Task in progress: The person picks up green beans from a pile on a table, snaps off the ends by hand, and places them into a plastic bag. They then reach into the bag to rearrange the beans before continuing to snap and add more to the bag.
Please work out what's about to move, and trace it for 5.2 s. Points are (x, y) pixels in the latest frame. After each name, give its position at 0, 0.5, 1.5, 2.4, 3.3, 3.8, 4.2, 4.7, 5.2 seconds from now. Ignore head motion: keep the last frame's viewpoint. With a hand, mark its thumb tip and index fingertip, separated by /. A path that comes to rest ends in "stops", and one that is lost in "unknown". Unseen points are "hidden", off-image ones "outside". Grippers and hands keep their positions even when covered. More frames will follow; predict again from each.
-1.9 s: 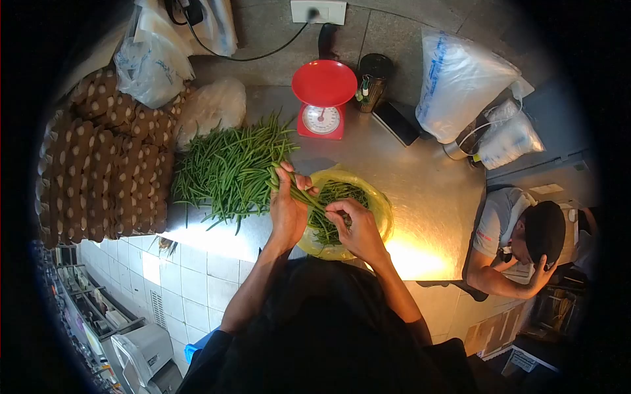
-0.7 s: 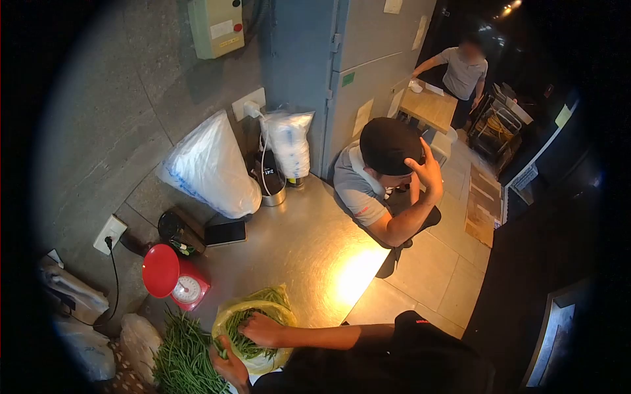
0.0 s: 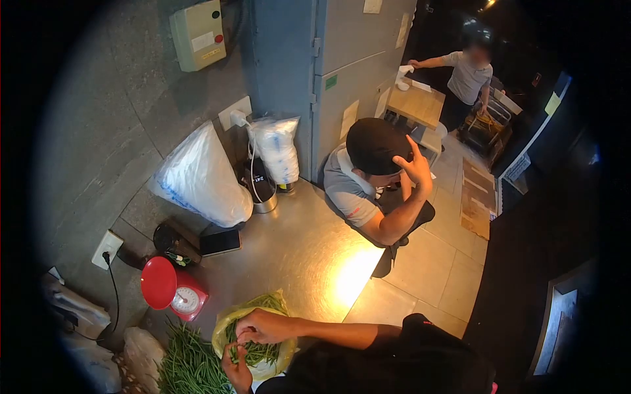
handful of green beans: (236, 347) (225, 356) (221, 357) hidden hidden hidden hidden hidden hidden
handful of green beans: hidden hidden hidden hidden (228, 346) (234, 357) (233, 358) (197, 366) (214, 358)
left hand: (236, 346)/(235, 343) (205, 349)/(205, 340) (199, 351)/(199, 344) (186, 360)/(197, 360) (234, 344)/(230, 339) (238, 355)/(236, 351) (241, 356)/(239, 350) (179, 362)/(185, 356) (194, 355)/(200, 349)
right hand: (241, 340)/(243, 337) (245, 361)/(241, 352) (239, 360)/(239, 358) (253, 334)/(253, 331) (233, 337)/(232, 334) (241, 349)/(245, 352) (243, 349)/(238, 350) (245, 347)/(239, 340) (239, 350)/(243, 350)

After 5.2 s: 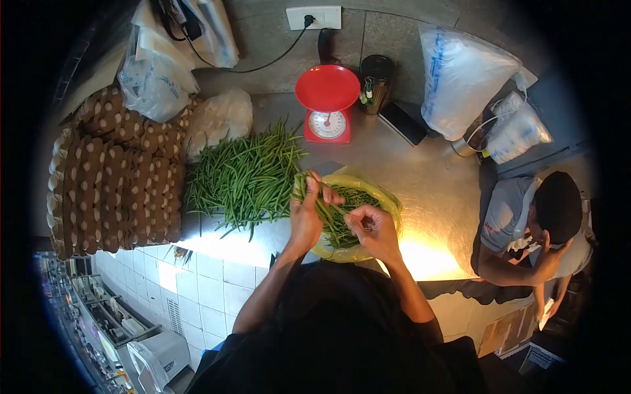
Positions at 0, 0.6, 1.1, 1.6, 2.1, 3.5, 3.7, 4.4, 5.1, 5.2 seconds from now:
handful of green beans: (317, 198) (262, 145) hidden hidden hidden hidden hidden hidden hidden hidden
handful of green beans: hidden hidden hidden (355, 197) (346, 209) (316, 200) (314, 190) (316, 208) hidden hidden
left hand: (307, 176)/(318, 177) (277, 140)/(269, 132) (333, 190)/(332, 183) (326, 192)/(325, 197) (338, 207)/(338, 212) (312, 186)/(318, 191) (297, 172)/(310, 180) (292, 180)/(303, 191) (323, 211)/(306, 196) (314, 208)/(307, 203)
right hand: (345, 217)/(347, 220) (355, 203)/(359, 206) (354, 202)/(356, 201) (358, 206)/(363, 205) (358, 218)/(361, 213) (361, 211)/(361, 204) (344, 220)/(345, 209) (333, 230)/(332, 225) (347, 204)/(354, 181) (340, 212)/(345, 188)

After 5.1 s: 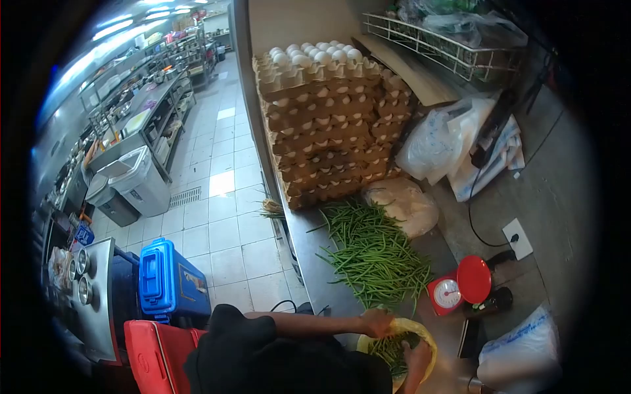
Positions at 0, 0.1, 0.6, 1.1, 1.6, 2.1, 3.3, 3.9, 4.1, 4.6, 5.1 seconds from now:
handful of green beans: hidden hidden hidden (403, 355) (411, 360) (415, 352) (425, 355) (416, 354) (413, 355) (407, 356) (414, 333)
left hand: (396, 333)/(396, 314) (390, 324)/(388, 316) (395, 309)/(393, 306) (401, 309)/(407, 299) (410, 364)/(418, 357) (417, 352)/(416, 352) (420, 354)/(415, 355) (412, 353)/(411, 353) (409, 355)/(406, 355) (404, 356)/(397, 358) (422, 327)/(422, 334)
right hand: (402, 344)/(421, 338) (396, 343)/(414, 336) (388, 341)/(411, 330) (396, 367)/(403, 355) (415, 369)/(419, 364) outside (428, 363)/(434, 360) (419, 361)/(423, 359) (414, 361)/(418, 360) (415, 358)/(418, 361) (397, 357)/(401, 353)

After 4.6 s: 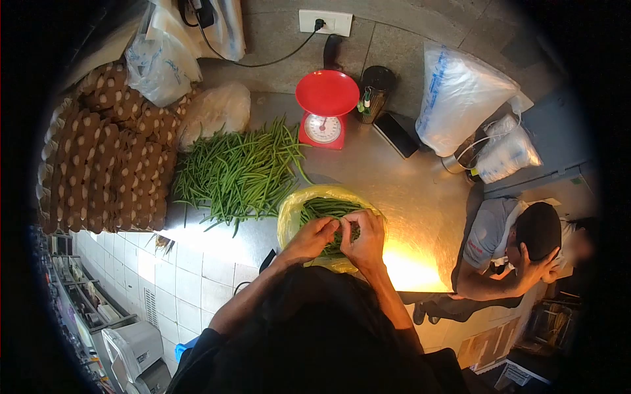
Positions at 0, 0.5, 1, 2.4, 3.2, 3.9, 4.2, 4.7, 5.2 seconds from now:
handful of green beans: (337, 224) (311, 204) (296, 202) (317, 228) hidden hidden hidden hidden hidden
handful of green beans: hidden hidden hidden hidden (350, 221) (349, 220) (346, 216) (344, 224) (332, 232)
left hand: (337, 225)/(336, 231) (305, 194)/(314, 199) (285, 187)/(292, 189) (309, 223)/(315, 222) (309, 189)/(310, 180) (345, 228)/(347, 227) (344, 221)/(345, 216) (342, 228)/(344, 224) (323, 226)/(323, 228)
right hand: (345, 219)/(349, 219) (328, 236)/(329, 227) (324, 234)/(324, 232) (326, 223)/(324, 223) (345, 221)/(346, 215) (357, 219)/(356, 214) (354, 214)/(357, 210) (351, 226)/(350, 225) (344, 237)/(342, 240)

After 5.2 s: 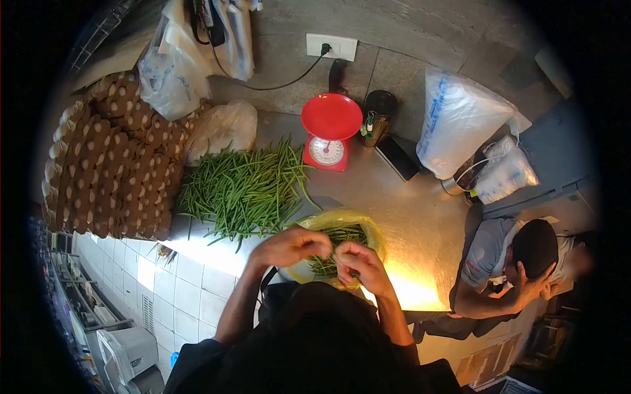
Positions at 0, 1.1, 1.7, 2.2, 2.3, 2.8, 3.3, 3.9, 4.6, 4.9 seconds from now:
handful of green beans: (332, 252) (308, 222) (315, 220) (306, 218) (306, 218) hidden hidden hidden hidden hidden
handful of green beans: hidden hidden hidden hidden hidden hidden (346, 243) (347, 241) (327, 230) (315, 222)
left hand: (324, 247)/(325, 248) (291, 200)/(305, 207) (303, 200)/(315, 204) (284, 199)/(300, 204) (287, 194)/(301, 200) (284, 198)/(268, 179) (292, 225)/(291, 224) (345, 251)/(345, 239) (329, 229)/(336, 236) (301, 205)/(317, 214)
right hand: (343, 257)/(342, 260) (327, 253)/(325, 253) (336, 255)/(332, 253) (323, 245)/(323, 246) (324, 251)/(322, 252) (336, 253)/(340, 238) (347, 245)/(347, 245) (357, 241)/(360, 236) (352, 243)/(351, 239) (332, 249)/(333, 243)

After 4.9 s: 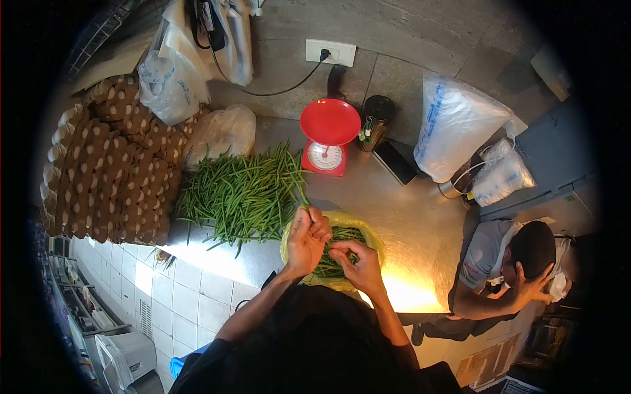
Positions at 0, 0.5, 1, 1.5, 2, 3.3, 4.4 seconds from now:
handful of green beans: (315, 227) (314, 221) (268, 194) hidden hidden hidden hidden
handful of green beans: hidden hidden hidden (342, 252) (346, 241) (324, 231) hidden
left hand: (302, 210)/(318, 219) (300, 207)/(316, 216) (260, 180)/(276, 181) (311, 219)/(311, 211) (333, 237)/(334, 235) (321, 217)/(330, 229) (253, 177)/(261, 173)
right hand: (332, 253)/(334, 247) (343, 244)/(342, 243) (329, 257)/(333, 246) (344, 258)/(345, 250) (356, 247)/(357, 239) (350, 247)/(352, 238) (331, 253)/(334, 236)

